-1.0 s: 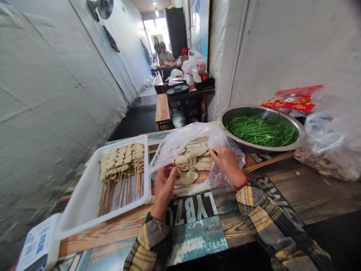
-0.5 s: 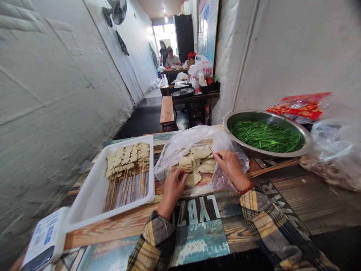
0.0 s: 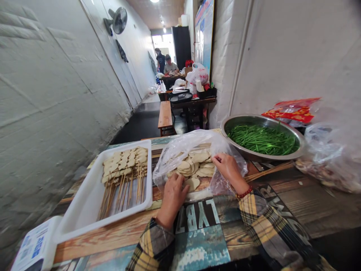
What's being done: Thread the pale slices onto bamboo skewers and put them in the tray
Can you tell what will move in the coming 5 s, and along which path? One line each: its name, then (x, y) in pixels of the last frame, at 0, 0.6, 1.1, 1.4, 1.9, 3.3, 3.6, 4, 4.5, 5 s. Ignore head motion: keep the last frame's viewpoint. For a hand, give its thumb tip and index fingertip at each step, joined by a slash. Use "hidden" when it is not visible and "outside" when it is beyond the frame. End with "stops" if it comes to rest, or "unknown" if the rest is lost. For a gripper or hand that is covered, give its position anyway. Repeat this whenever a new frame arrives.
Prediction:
bamboo skewer: (228, 187) (227, 200) hidden hidden hidden (207, 199) stops
pale oval slice: hidden hidden (184, 180) (183, 174) (184, 175) (180, 175) stops
left hand: (186, 186)/(186, 184) (186, 187)/(189, 182) (186, 186)/(187, 186) (183, 176)/(180, 176) (182, 177)/(182, 175) (179, 176)/(179, 172) (179, 177)/(179, 172) (180, 177)/(179, 173) (181, 177)/(179, 173) (182, 179)/(179, 171)
right hand: (213, 159)/(214, 162) (213, 159)/(212, 160) (199, 181)/(204, 185) (203, 174)/(206, 178) (204, 171)/(200, 160) (191, 188)/(182, 183) (192, 188)/(183, 182) (192, 187)/(183, 184) (192, 187)/(186, 187) (191, 187)/(186, 188)

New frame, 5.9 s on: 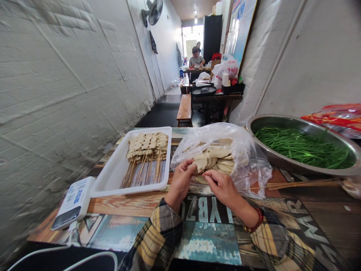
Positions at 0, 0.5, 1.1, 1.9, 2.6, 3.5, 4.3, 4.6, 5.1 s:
bamboo skewer: (222, 191) (222, 192) (222, 192) (223, 192) (224, 196) (223, 196) (223, 195) (225, 196) (239, 193)
pale oval slice: (200, 164) (201, 164) (202, 164) (204, 166) (201, 164) (200, 163) (201, 163) (206, 165) (217, 167)
left hand: (198, 164)/(197, 163) (199, 166)/(198, 165) (199, 166)/(199, 166) (203, 169)/(202, 172) (198, 164)/(198, 169) (199, 164)/(200, 168) (199, 164)/(200, 169) (204, 166)/(205, 171) (201, 176)/(203, 176)
right hand: (206, 177)/(202, 178) (206, 177)/(202, 178) (206, 176)/(203, 176) (207, 175)/(205, 180) (207, 174)/(204, 179) (206, 178)/(206, 186) (206, 176)/(205, 182) (208, 174)/(207, 180) (220, 163)/(220, 169)

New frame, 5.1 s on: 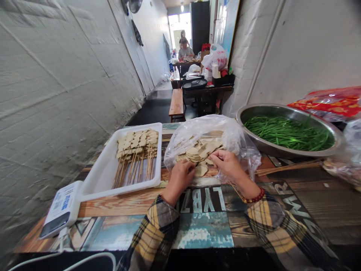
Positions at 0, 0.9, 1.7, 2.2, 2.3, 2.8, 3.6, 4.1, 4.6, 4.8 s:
bamboo skewer: (230, 182) (229, 184) (228, 195) (229, 198) (229, 198) (228, 197) (228, 196) (226, 195) stops
pale oval slice: (208, 160) (208, 160) (202, 172) stops
pale oval slice: hidden (194, 162) (186, 155) (184, 157) (184, 156) (186, 156) (189, 159) stops
left hand: (193, 170)/(195, 170) (194, 167)/(191, 167) (187, 159)/(187, 156) (185, 158)/(184, 153) (185, 158)/(184, 153) (186, 158)/(185, 154) (190, 161)/(188, 159) (188, 160)/(187, 158) stops
right hand: (210, 156)/(210, 162) (209, 157)/(210, 163) (209, 176)/(209, 183) (208, 179)/(209, 187) (208, 179)/(209, 187) (208, 179)/(209, 187) (209, 177)/(210, 185) (209, 178)/(208, 184) stops

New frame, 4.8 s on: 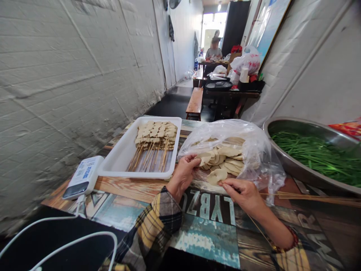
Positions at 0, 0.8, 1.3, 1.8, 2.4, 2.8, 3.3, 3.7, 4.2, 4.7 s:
bamboo skewer: (240, 207) (240, 206) (238, 207) (238, 205) (234, 204) (234, 201) (234, 201) (234, 200) stops
pale oval slice: (217, 177) (216, 176) (217, 176) (217, 174) (214, 172) (212, 170) (214, 171) (215, 171) (216, 172) (219, 173)
pale oval slice: (204, 158) (206, 158) (208, 159) (212, 161) (209, 158) (208, 157) (210, 158) (212, 158) (213, 161) (215, 163)
left hand: (204, 159)/(201, 157) (206, 159)/(203, 158) (207, 160)/(204, 162) (210, 162)/(209, 163) (209, 161)/(204, 158) (209, 160)/(208, 158) (212, 163)/(212, 163) (212, 162)/(213, 163) (214, 163)/(214, 165) (217, 165)/(216, 169)

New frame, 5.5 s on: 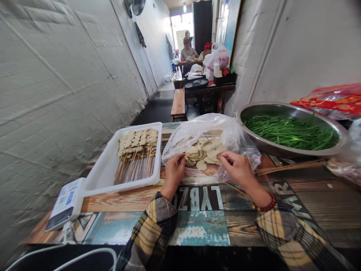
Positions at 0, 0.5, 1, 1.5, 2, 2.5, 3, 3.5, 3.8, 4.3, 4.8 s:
pale oval slice: (210, 152) (209, 151) (210, 149) (207, 151) (206, 152) (204, 153) (203, 156) (203, 156) (206, 154) stops
pale oval slice: hidden hidden hidden hidden hidden hidden (185, 160) (181, 162) (181, 157) (189, 154) (185, 162)
right hand: (221, 157)/(219, 161) (217, 160)/(214, 164) (219, 158)/(216, 162) (218, 159)/(214, 163) (216, 160)/(213, 164) (216, 162)/(212, 165) (214, 165)/(213, 171) (215, 166)/(215, 170) (218, 164)/(218, 167) stops

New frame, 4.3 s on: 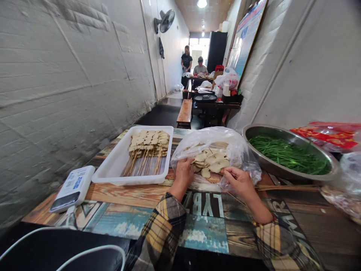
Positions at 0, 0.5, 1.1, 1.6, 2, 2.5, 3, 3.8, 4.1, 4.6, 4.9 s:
bamboo skewer: (231, 194) (232, 193) (224, 192) (223, 195) (226, 196) (225, 194) stops
pale oval slice: (221, 165) (220, 166) (212, 178) (211, 186) (214, 186) stops
pale oval slice: (214, 160) (213, 161) (205, 171) (203, 180) (207, 180) stops
pale oval slice: (197, 160) (190, 167) (189, 162) (193, 164) (194, 163) (194, 164) (195, 162) (198, 163) stops
left hand: (190, 167)/(195, 160) (187, 173)/(188, 164) (193, 165)/(192, 162) (194, 165)/(194, 161) (195, 166)/(194, 163) (196, 165)/(193, 162) (198, 166)/(195, 165) (200, 167)/(196, 166) (198, 165)/(195, 164) (196, 166)/(193, 166) (198, 166)/(195, 168)
right hand: (223, 171)/(222, 176) (224, 172)/(221, 176) (219, 182)/(217, 188) (218, 191)/(216, 196) (222, 192)/(219, 197) (221, 192)/(218, 197) (221, 191)/(218, 196) (221, 190)/(217, 194) stops

